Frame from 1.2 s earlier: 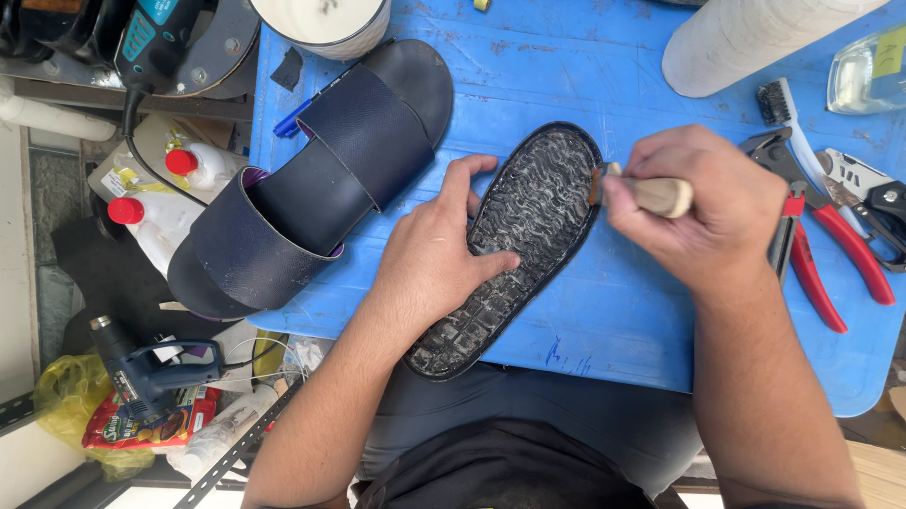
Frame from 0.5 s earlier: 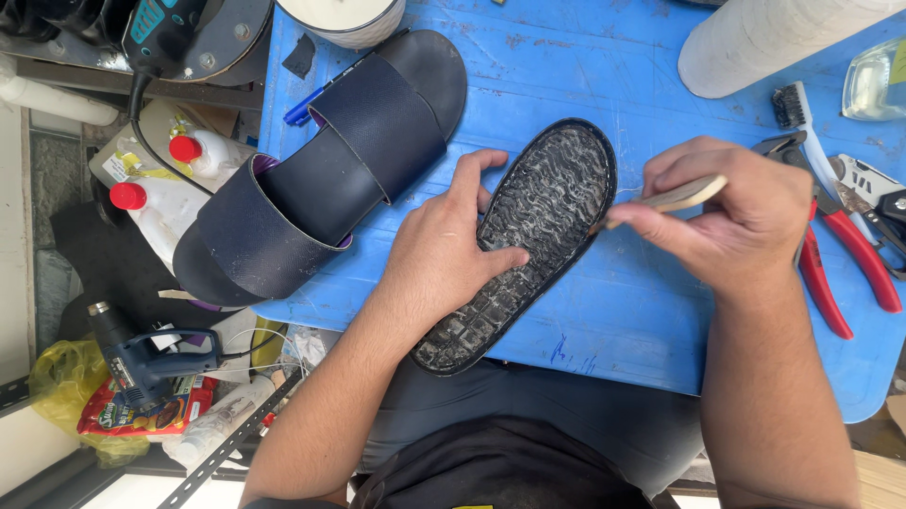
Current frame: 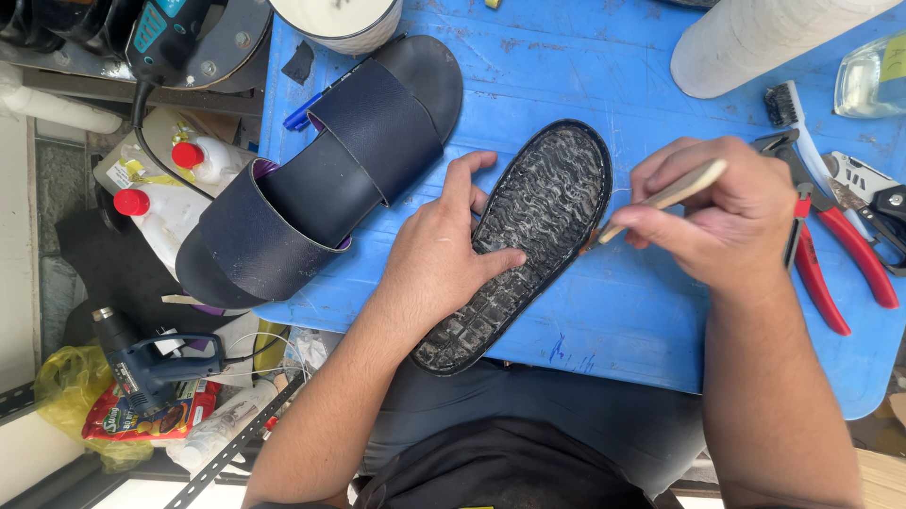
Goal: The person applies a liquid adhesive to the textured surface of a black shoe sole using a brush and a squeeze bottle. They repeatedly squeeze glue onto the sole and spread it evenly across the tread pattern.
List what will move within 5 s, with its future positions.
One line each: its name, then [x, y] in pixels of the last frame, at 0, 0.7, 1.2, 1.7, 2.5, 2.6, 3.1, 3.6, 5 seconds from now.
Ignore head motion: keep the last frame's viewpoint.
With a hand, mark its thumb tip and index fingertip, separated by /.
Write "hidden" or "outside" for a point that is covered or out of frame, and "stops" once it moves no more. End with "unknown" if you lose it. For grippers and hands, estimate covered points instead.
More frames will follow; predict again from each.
black textured shoe sole: [520, 247] [516, 245] [515, 240] [564, 231] [558, 234] [559, 235] [545, 231] [537, 226] [541, 212]
wooden-handled glue brush: [654, 204] [762, 144] [624, 165] [657, 130] [600, 146] [608, 145] [628, 160] [612, 173] [547, 254]
left hand: [524, 265]/[488, 158] [521, 262]/[465, 157] [502, 347]/[435, 238] [557, 347]/[494, 260] [553, 354]/[492, 261] [550, 353]/[490, 261] [522, 341]/[467, 242] [499, 329]/[454, 225] [490, 319]/[433, 212]
right hand: [616, 201]/[670, 177] [792, 133]/[785, 121] [608, 164]/[625, 151] [652, 124]/[653, 123] [586, 144]/[597, 138] [588, 143]/[598, 140] [600, 158]/[608, 151] [589, 182]/[594, 173] [540, 266]/[534, 252]

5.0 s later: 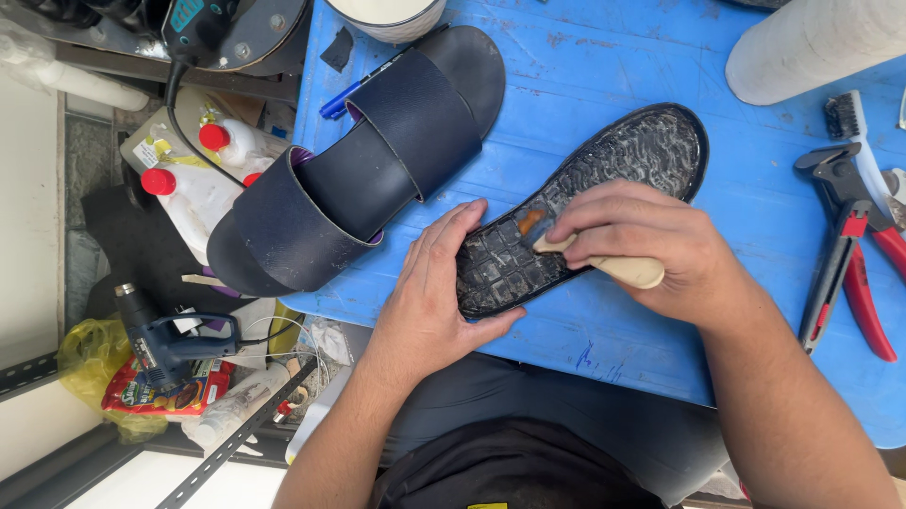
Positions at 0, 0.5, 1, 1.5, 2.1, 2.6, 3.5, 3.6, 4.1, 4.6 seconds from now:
wooden-handled glue brush: [587, 253] [680, 214] [870, 170] [769, 182] [778, 147] [883, 168] [762, 222] hidden hidden hidden
white squeeze bottle: [824, 38] [824, 38] [824, 38] [824, 38] [856, 19] outside [830, 133] [813, 148] [790, 204] [842, 166]
left hand: [518, 315]/[472, 203] [514, 301]/[467, 200] [533, 315]/[472, 222] [605, 100]/[581, 40] [610, 64]/[602, 45] [573, 149]/[560, 99] [577, 117]/[559, 78] [565, 118]/[552, 77] [534, 112]/[528, 60] [535, 101]/[528, 53]
right hand: [577, 265]/[574, 251] [641, 209]/[653, 203] [842, 169]/[884, 159] outside/[727, 66] outside/[815, 12] outside [777, 181]/outside [767, 200]/[905, 91] [746, 256]/[865, 125] [783, 221]/[879, 135]

